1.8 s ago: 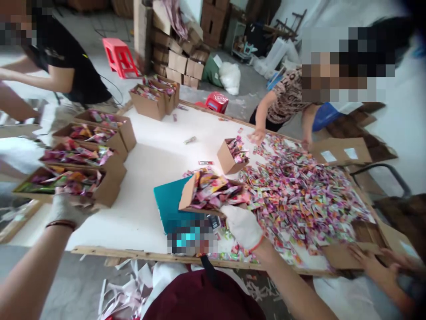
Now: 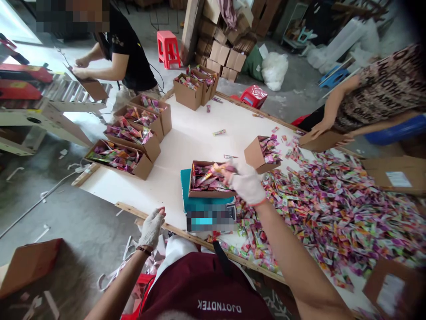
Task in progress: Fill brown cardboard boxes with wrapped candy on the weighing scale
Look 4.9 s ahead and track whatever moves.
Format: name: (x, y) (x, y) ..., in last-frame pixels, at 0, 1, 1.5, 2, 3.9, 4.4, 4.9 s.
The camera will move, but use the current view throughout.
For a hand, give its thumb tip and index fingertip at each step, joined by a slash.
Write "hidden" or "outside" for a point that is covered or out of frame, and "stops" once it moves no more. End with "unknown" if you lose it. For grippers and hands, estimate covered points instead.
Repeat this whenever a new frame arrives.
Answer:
brown cardboard box of candy: (212, 180) (163, 182) (143, 183) (146, 185) hidden (125, 172) (125, 172)
brown cardboard box of candy: (262, 153) (262, 150) (254, 153) (237, 174) (220, 187) stops
handful of wrapped candy: hidden hidden hidden hidden (298, 200) (224, 184) hidden
right hand: (221, 172)/(221, 172) (267, 161)/(268, 158) (255, 161)/(253, 164) (261, 202)/(251, 200) (300, 205)/(301, 193) (230, 186)/(225, 180) (309, 197)/(304, 194)

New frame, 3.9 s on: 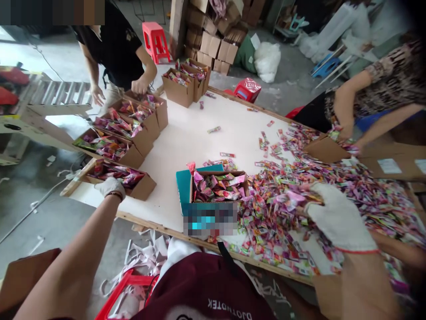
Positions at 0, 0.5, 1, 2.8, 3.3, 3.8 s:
brown cardboard box of candy: (218, 188) (218, 188) (218, 188) (194, 146) (169, 133) (169, 133)
brown cardboard box of candy: (328, 148) (328, 148) (328, 148) (328, 148) (328, 148) (257, 148)
handful of wrapped candy: (298, 199) (221, 186) hidden hidden hidden hidden
right hand: (300, 204)/(301, 192) (228, 188)/(222, 181) (309, 196)/(304, 193) (206, 149)/(206, 150) (198, 136)/(199, 124) (261, 167)/(261, 166)

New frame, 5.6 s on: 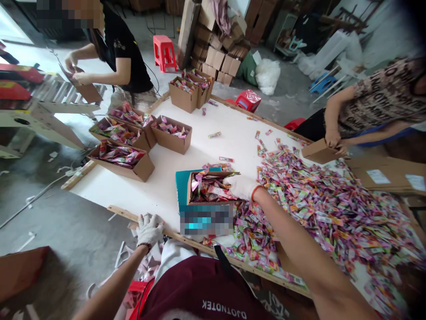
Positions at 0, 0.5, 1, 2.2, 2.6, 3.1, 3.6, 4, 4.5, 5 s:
handful of wrapped candy: hidden hidden (202, 183) (265, 175) hidden hidden hidden hidden hidden hidden
left hand: (161, 220)/(156, 215) (169, 220)/(156, 212) (169, 221)/(156, 212) (160, 214)/(158, 210) (166, 188)/(162, 182) (161, 208)/(160, 203) (168, 203)/(166, 199) (162, 209)/(160, 204) (196, 189)/(196, 177) (194, 169)/(192, 160)

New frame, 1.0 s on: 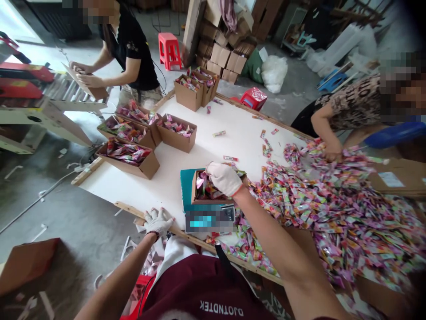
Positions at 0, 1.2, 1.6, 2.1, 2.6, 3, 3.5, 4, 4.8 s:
handful of wrapped candy: (208, 180) (272, 174) hidden hidden hidden hidden hidden hidden hidden
left hand: (173, 217)/(161, 208) (165, 210)/(164, 206) (172, 185)/(168, 178) (167, 204)/(165, 199) (174, 200)/(171, 195) (168, 205)/(166, 200) (202, 186)/(202, 174) (201, 166)/(198, 157) (197, 166)/(194, 162)
right hand: (211, 175)/(205, 174) (270, 173)/(269, 176) (223, 183)/(218, 174) (243, 172)/(240, 175) (278, 188)/(275, 182) (238, 180)/(240, 172) (289, 195)/(291, 200) (235, 176)/(229, 175) (237, 174)/(231, 174)

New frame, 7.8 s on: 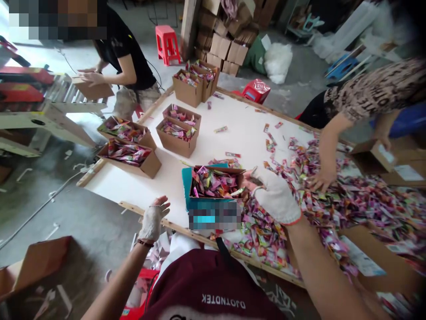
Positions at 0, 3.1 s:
left hand: (161, 199)/(165, 197) (180, 237)/(177, 233)
right hand: (246, 181)/(242, 177) (291, 207)/(285, 204)

